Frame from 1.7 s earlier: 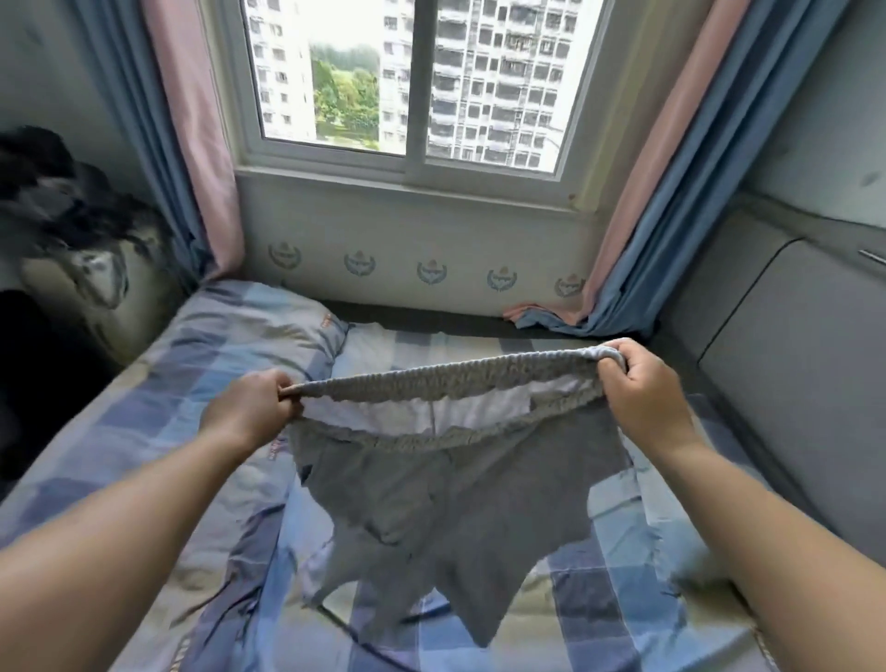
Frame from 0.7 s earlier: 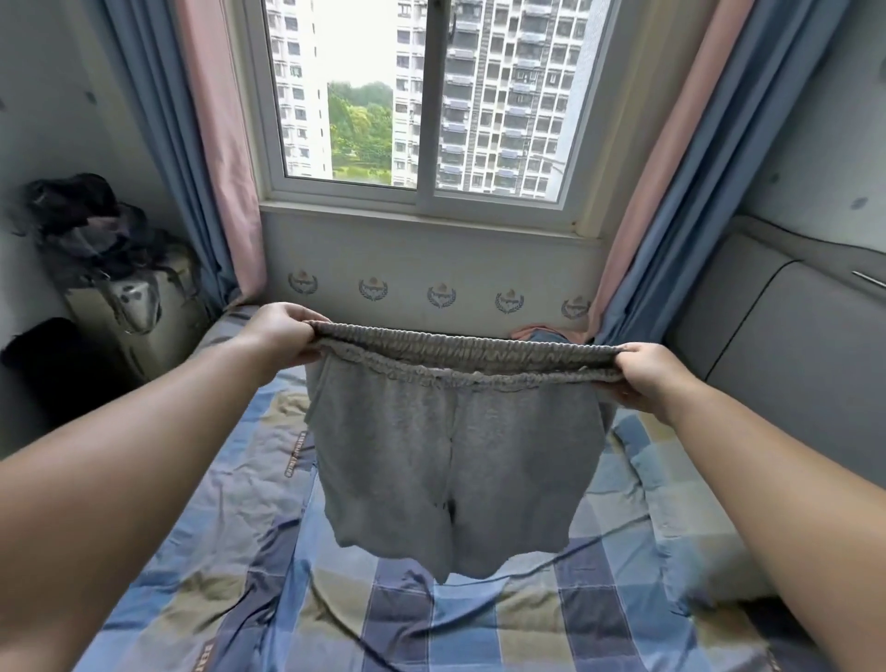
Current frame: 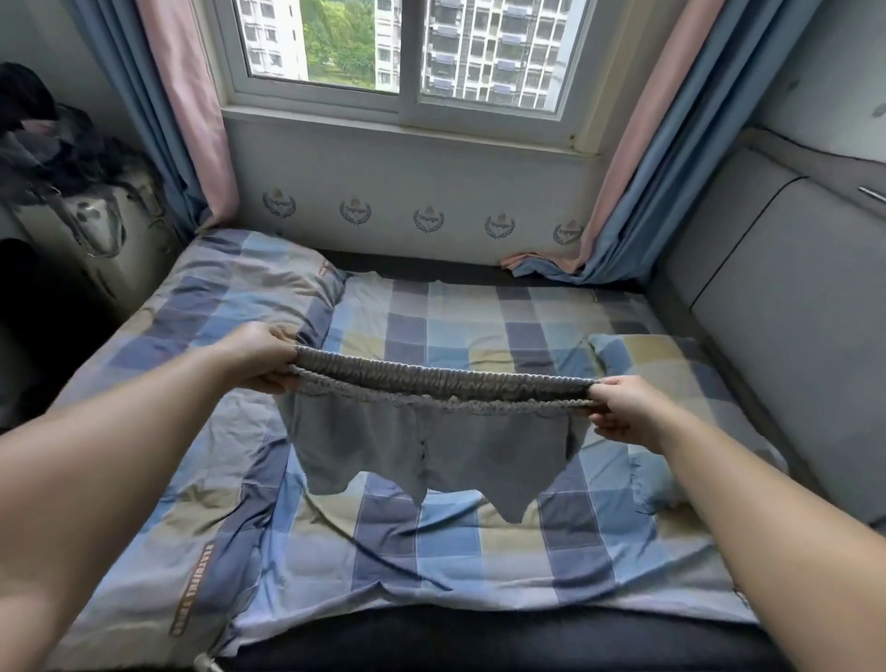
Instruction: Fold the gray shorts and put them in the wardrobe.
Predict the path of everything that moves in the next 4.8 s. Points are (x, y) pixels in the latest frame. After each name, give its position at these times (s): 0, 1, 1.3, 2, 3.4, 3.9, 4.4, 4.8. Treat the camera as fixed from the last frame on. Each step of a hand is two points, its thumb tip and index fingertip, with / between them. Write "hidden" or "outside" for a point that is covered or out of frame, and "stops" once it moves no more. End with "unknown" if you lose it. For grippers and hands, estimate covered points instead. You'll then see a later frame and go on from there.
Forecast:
gray shorts: (429, 436) (444, 491) (440, 481) (416, 494) (461, 508) (471, 510) (477, 513) (485, 514)
left hand: (286, 352)/(294, 359) (367, 413)/(369, 406) (386, 403)/(377, 399) (355, 464)/(352, 459) (493, 529)/(501, 506) (532, 563)/(535, 539) (440, 593)/(424, 581) (435, 600)/(428, 600)
right hand: (592, 394)/(578, 395) (524, 424)/(523, 419) (505, 413)/(505, 412) (408, 445)/(402, 438) (488, 455)/(484, 443) (523, 517)/(529, 513) (535, 573)/(535, 588) (541, 571)/(533, 584)

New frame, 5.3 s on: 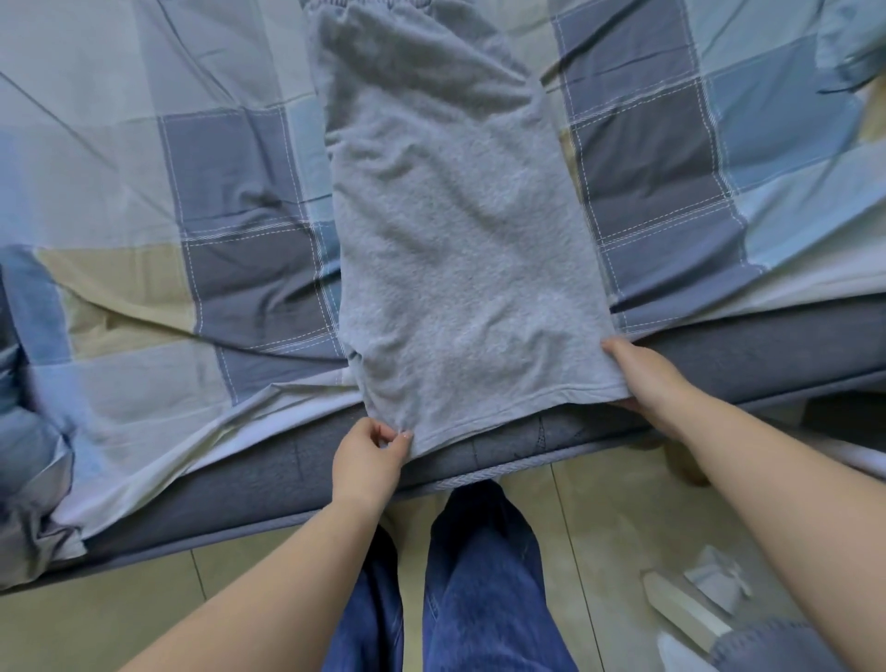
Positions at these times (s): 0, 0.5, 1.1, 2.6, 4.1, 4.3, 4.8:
gray shorts: (460, 222) (457, 228) (466, 276) (431, 181) (445, 217) (447, 244) outside
left hand: (405, 428)/(392, 444) (394, 443)/(402, 447) (354, 441)/(369, 440) (278, 67)/(279, 75) (345, 141)/(348, 151) (306, 152)/(318, 153) unknown
right hand: (597, 341)/(583, 363) (589, 352)/(591, 355) (622, 376)/(612, 394) (537, 49)/(542, 54) (536, 150)/(533, 172) (587, 200)/(574, 212) unknown

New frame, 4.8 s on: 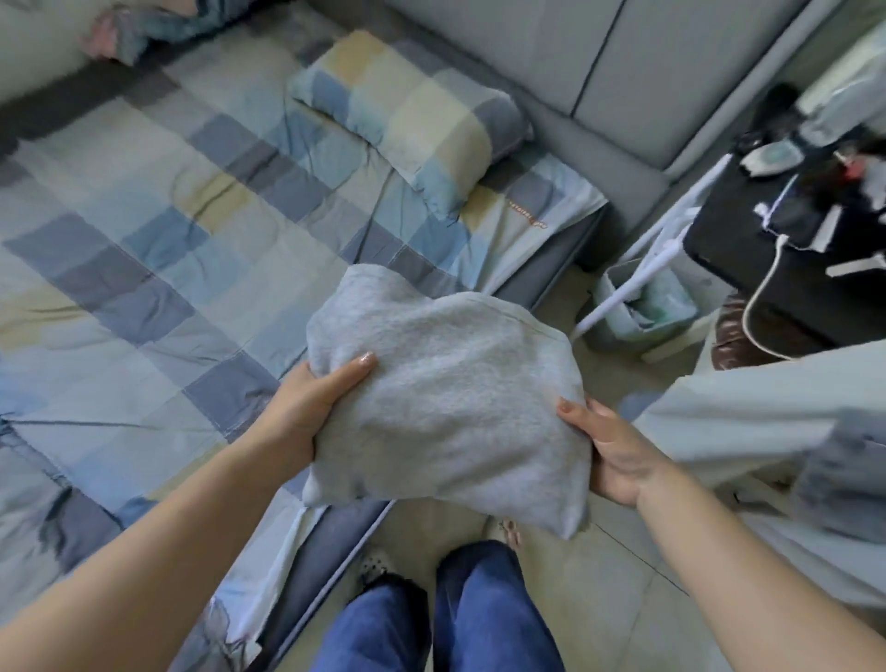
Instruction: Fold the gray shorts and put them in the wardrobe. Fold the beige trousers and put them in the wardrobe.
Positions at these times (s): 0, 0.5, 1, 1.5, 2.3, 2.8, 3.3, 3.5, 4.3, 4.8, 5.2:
gray shorts: (450, 402) outside outside outside outside outside outside outside outside stops
left hand: (375, 358)/(372, 351) outside/(847, 552) outside outside outside outside outside outside outside outside outside
right hand: (548, 405)/(531, 388) outside outside outside outside outside outside outside outside outside outside

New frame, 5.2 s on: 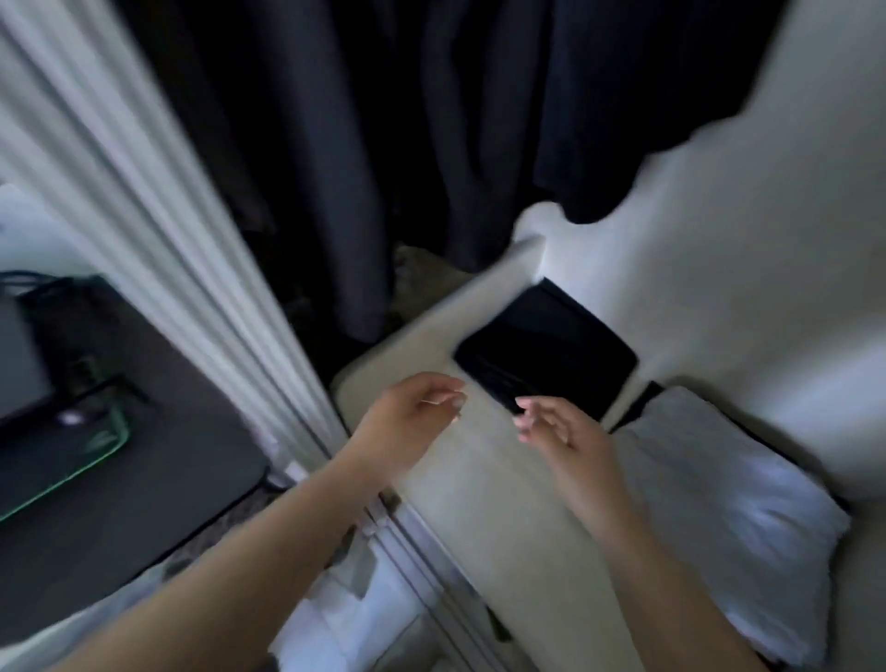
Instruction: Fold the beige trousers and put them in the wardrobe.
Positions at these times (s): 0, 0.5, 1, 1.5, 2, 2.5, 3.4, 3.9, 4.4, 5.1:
left hand: (459, 402)/(466, 392) outside outside outside unknown
right hand: (523, 419)/(515, 410) (16, 574)/outside outside outside outside unknown

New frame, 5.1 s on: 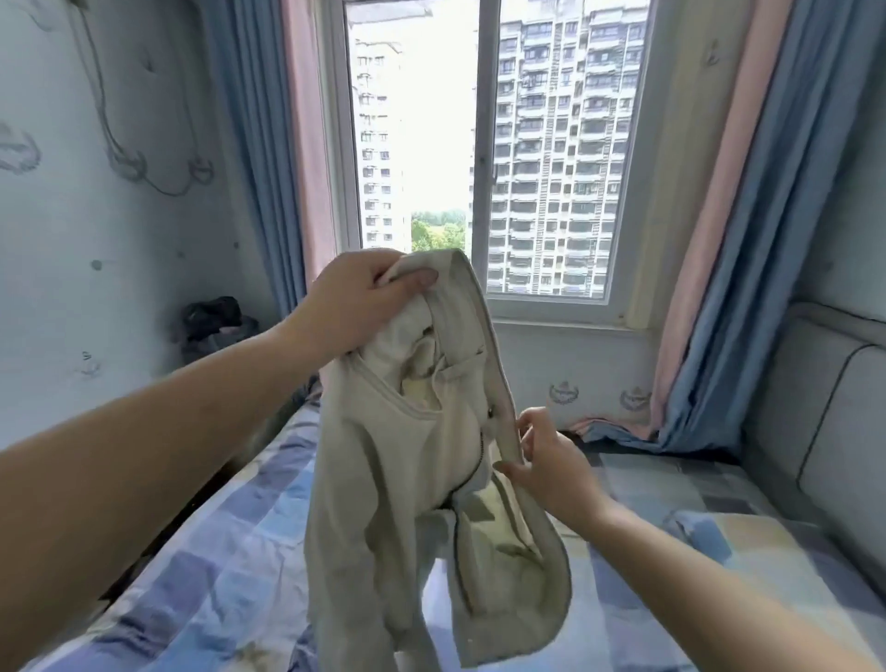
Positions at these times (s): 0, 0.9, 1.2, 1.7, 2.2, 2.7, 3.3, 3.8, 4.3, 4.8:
beige trousers: (408, 499) (216, 531) (191, 548) (306, 458) (543, 351) (485, 548) (267, 627) (158, 639) outside outside
left hand: (433, 266)/(407, 289) (171, 290)/(174, 294) (69, 309)/(75, 316) (142, 260)/(135, 284) (362, 211)/(379, 221) (311, 490)/(284, 511) (110, 630)/(86, 657) (10, 661)/outside (62, 664)/(66, 659) (122, 654)/(112, 660)
right hand: (496, 463)/(520, 434) (419, 503)/(421, 517) (431, 393)/(412, 380) (500, 237)/(501, 224) (769, 7)/outside (542, 299)/(527, 301) (340, 432)/(322, 429) (208, 504)/(206, 499) (135, 660)/(151, 635) (164, 647)/(161, 644)

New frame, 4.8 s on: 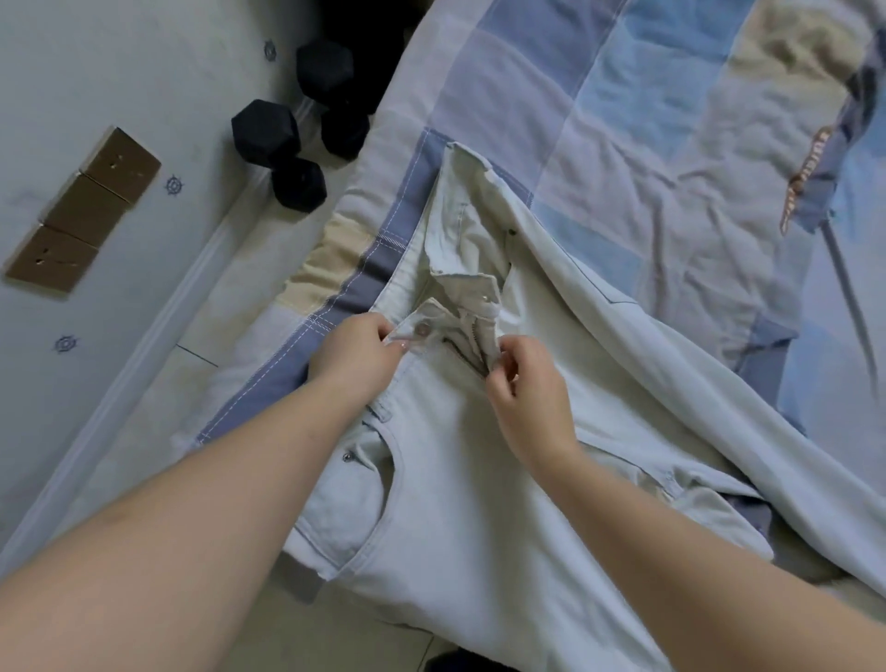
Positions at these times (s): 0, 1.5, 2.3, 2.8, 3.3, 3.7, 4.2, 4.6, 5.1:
beige trousers: (581, 485) outside outside outside outside outside outside outside outside
left hand: (402, 339)/(391, 351) outside outside outside outside outside outside outside outside
right hand: (499, 365)/(487, 354) outside outside outside outside outside outside outside outside

